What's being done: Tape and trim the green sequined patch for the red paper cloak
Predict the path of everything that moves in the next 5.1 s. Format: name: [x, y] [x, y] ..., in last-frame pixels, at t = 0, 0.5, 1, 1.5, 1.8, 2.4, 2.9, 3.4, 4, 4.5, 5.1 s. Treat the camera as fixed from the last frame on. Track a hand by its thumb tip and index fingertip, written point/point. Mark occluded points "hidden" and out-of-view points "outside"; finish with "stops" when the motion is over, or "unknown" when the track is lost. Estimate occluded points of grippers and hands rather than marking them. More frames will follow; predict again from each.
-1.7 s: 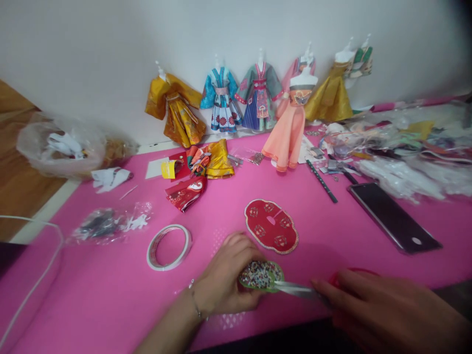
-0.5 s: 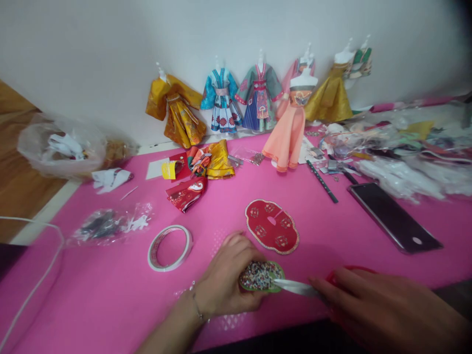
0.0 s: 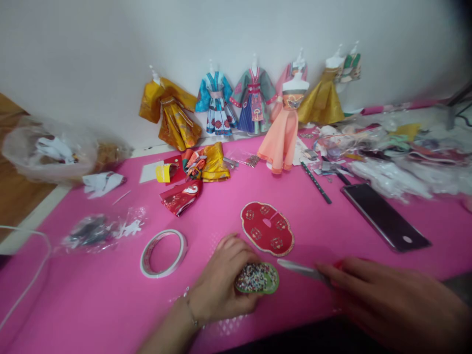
small green oval tray of rhinestones: [257, 278] [261, 284] [261, 284] [261, 284] [261, 284] [260, 283] [265, 289] [265, 287] [261, 278] [257, 274] [258, 278]
red-handled scissors: [326, 277] [321, 275] [318, 275] [317, 275] [318, 275] [323, 268] [326, 252] [321, 254] [323, 252] [332, 252] [301, 266]
left hand: [263, 287]/[267, 268] [260, 294]/[273, 273] [260, 294]/[272, 273] [259, 295]/[272, 273] [259, 295]/[272, 273] [260, 294]/[271, 272] [263, 303]/[276, 278] [261, 300]/[276, 276] [262, 287]/[272, 268] [259, 283]/[263, 264] [268, 290]/[265, 265]
right hand: [346, 288]/[318, 273] [330, 280]/[311, 270] [328, 279]/[310, 270] [328, 279]/[308, 269] [329, 279]/[308, 271] [332, 275]/[312, 260] [321, 248]/[306, 236] [318, 253]/[302, 242] [321, 252]/[305, 242] [324, 250]/[313, 243] [281, 273]/[277, 257]

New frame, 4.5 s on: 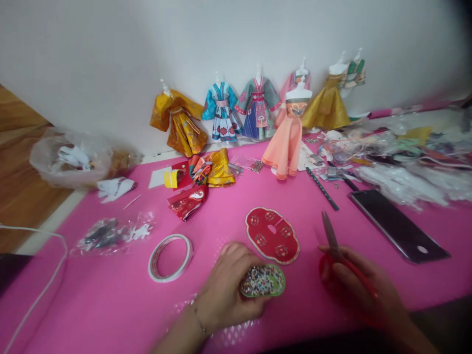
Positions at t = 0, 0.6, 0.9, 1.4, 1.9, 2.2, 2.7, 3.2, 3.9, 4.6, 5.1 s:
small green oval tray of rhinestones: [263, 281] [264, 285] [263, 285] [268, 288] [269, 286] [270, 286] [270, 289] [268, 290] [260, 280] stops
red-handled scissors: [339, 261] [308, 274] [308, 282] [308, 292] [309, 294] [310, 294] [309, 296] [310, 297] [327, 300] stops
left hand: [264, 291]/[268, 272] [273, 298]/[271, 273] [269, 298]/[271, 272] [275, 304]/[277, 270] [269, 305]/[285, 300] [267, 304]/[283, 299] [270, 303]/[285, 291] [278, 303]/[275, 274] [266, 288]/[267, 268] stops
right hand: [331, 259]/[320, 251] [287, 281]/[283, 264] [283, 307]/[287, 265] [277, 304]/[286, 269] [279, 306]/[289, 272] [279, 306]/[288, 271] [280, 306]/[289, 273] [280, 308]/[289, 273] [341, 307]/[309, 291] stops

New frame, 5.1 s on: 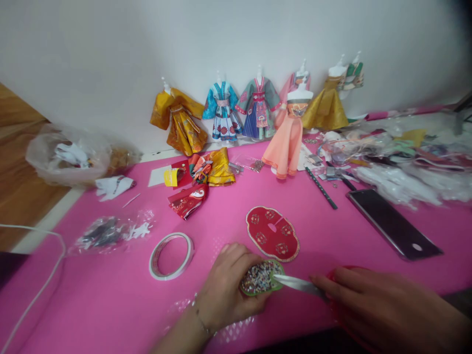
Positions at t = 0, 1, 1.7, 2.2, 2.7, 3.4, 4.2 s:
small green oval tray of rhinestones: [261, 278] [268, 290] [269, 291] [269, 292] [271, 295] [269, 291] [267, 287]
red-handled scissors: [324, 293] hidden [327, 281] [326, 281] [330, 271] [334, 270] [297, 280]
left hand: [268, 287]/[268, 267] [268, 301]/[279, 278] [268, 303]/[280, 279] [268, 303]/[279, 280] [270, 309]/[282, 283] [270, 304]/[282, 280] [277, 303]/[275, 276]

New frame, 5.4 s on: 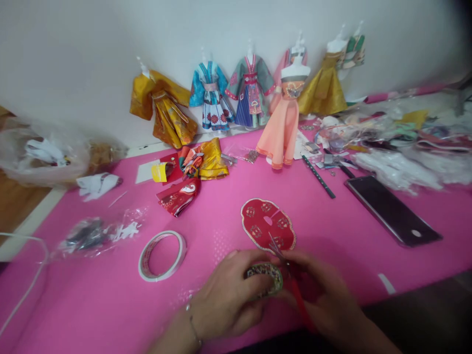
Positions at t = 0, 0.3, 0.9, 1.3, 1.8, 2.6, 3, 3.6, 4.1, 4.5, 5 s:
small green oval tray of rhinestones: [263, 278] [263, 279] [263, 274] [263, 276] [263, 278] [259, 271] [257, 268] [259, 271] [259, 271] [257, 269] [261, 271]
red-handled scissors: [289, 272] [290, 272] [290, 270] [290, 270] [289, 270] [309, 264] [325, 280] [324, 286] [324, 286] [334, 266] [325, 275]
left hand: [260, 294]/[279, 290] [261, 294]/[280, 286] [263, 292]/[279, 290] [261, 291]/[282, 285] [261, 291]/[282, 283] [256, 282]/[269, 264] [261, 273]/[267, 260] [266, 278]/[270, 265] [266, 278]/[270, 265] [260, 276]/[270, 266] [257, 278]/[273, 267]
right hand: [281, 289]/[281, 259] [280, 288]/[279, 257] [281, 284]/[281, 256] [280, 285]/[280, 256] [281, 284]/[278, 255] [296, 274]/[293, 249] [344, 289]/[312, 278] [338, 289]/[310, 282] [334, 289]/[307, 280] [349, 273]/[323, 268] [337, 279]/[317, 274]

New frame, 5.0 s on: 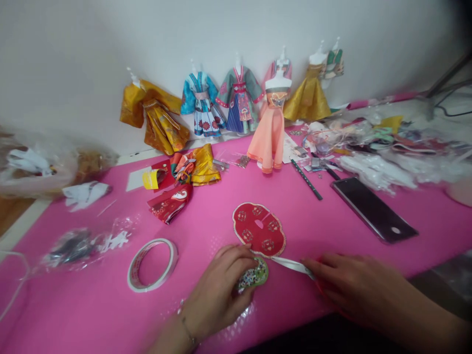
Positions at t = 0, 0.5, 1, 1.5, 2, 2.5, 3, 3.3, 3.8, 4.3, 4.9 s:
red-handled scissors: [315, 275] [313, 275] [313, 274] [314, 275] [316, 287] [315, 292] stops
left hand: [248, 283]/[263, 270] [250, 284]/[265, 271] [250, 284]/[264, 271] [250, 283]/[264, 271] [255, 283]/[266, 272] [259, 287]/[265, 274] stops
right hand: [326, 279]/[307, 276] [323, 277]/[308, 276] [323, 276]/[307, 275] [323, 277]/[308, 278] [332, 294]/[305, 287] [329, 296]/[303, 289] [327, 296]/[304, 291] [328, 296]/[305, 291] [329, 295]/[306, 290] stops

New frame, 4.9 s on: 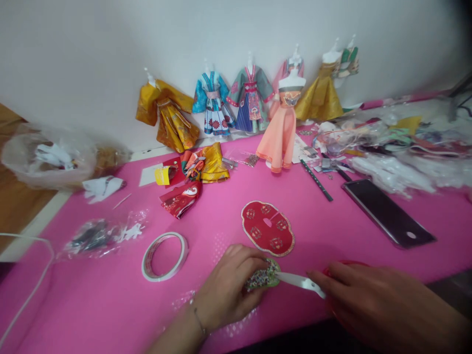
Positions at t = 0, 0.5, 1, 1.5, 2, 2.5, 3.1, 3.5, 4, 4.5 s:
small green oval tray of rhinestones: [263, 276] [263, 276] [262, 276] [262, 276] [266, 282] [266, 282] [266, 282] [266, 282] [265, 280] [237, 248]
red-handled scissors: [324, 291] [327, 294] [326, 293] [331, 274] [325, 278] [324, 276] [323, 275] [323, 275] [337, 256] [329, 254]
left hand: [268, 286]/[276, 271] [268, 286]/[275, 273] [268, 286]/[275, 272] [262, 282]/[274, 272] [262, 293]/[279, 279] [263, 291]/[278, 279] [262, 292]/[279, 280] [262, 291]/[279, 279] [262, 288]/[279, 278] [241, 251]/[244, 241]
right hand: [342, 295]/[316, 292] [344, 299]/[317, 291] [347, 297]/[316, 290] [348, 284]/[320, 274] [334, 282]/[317, 277] [332, 280]/[314, 272] [332, 279]/[315, 274] [336, 276]/[316, 275] [336, 259]/[322, 243] [317, 253]/[309, 230]

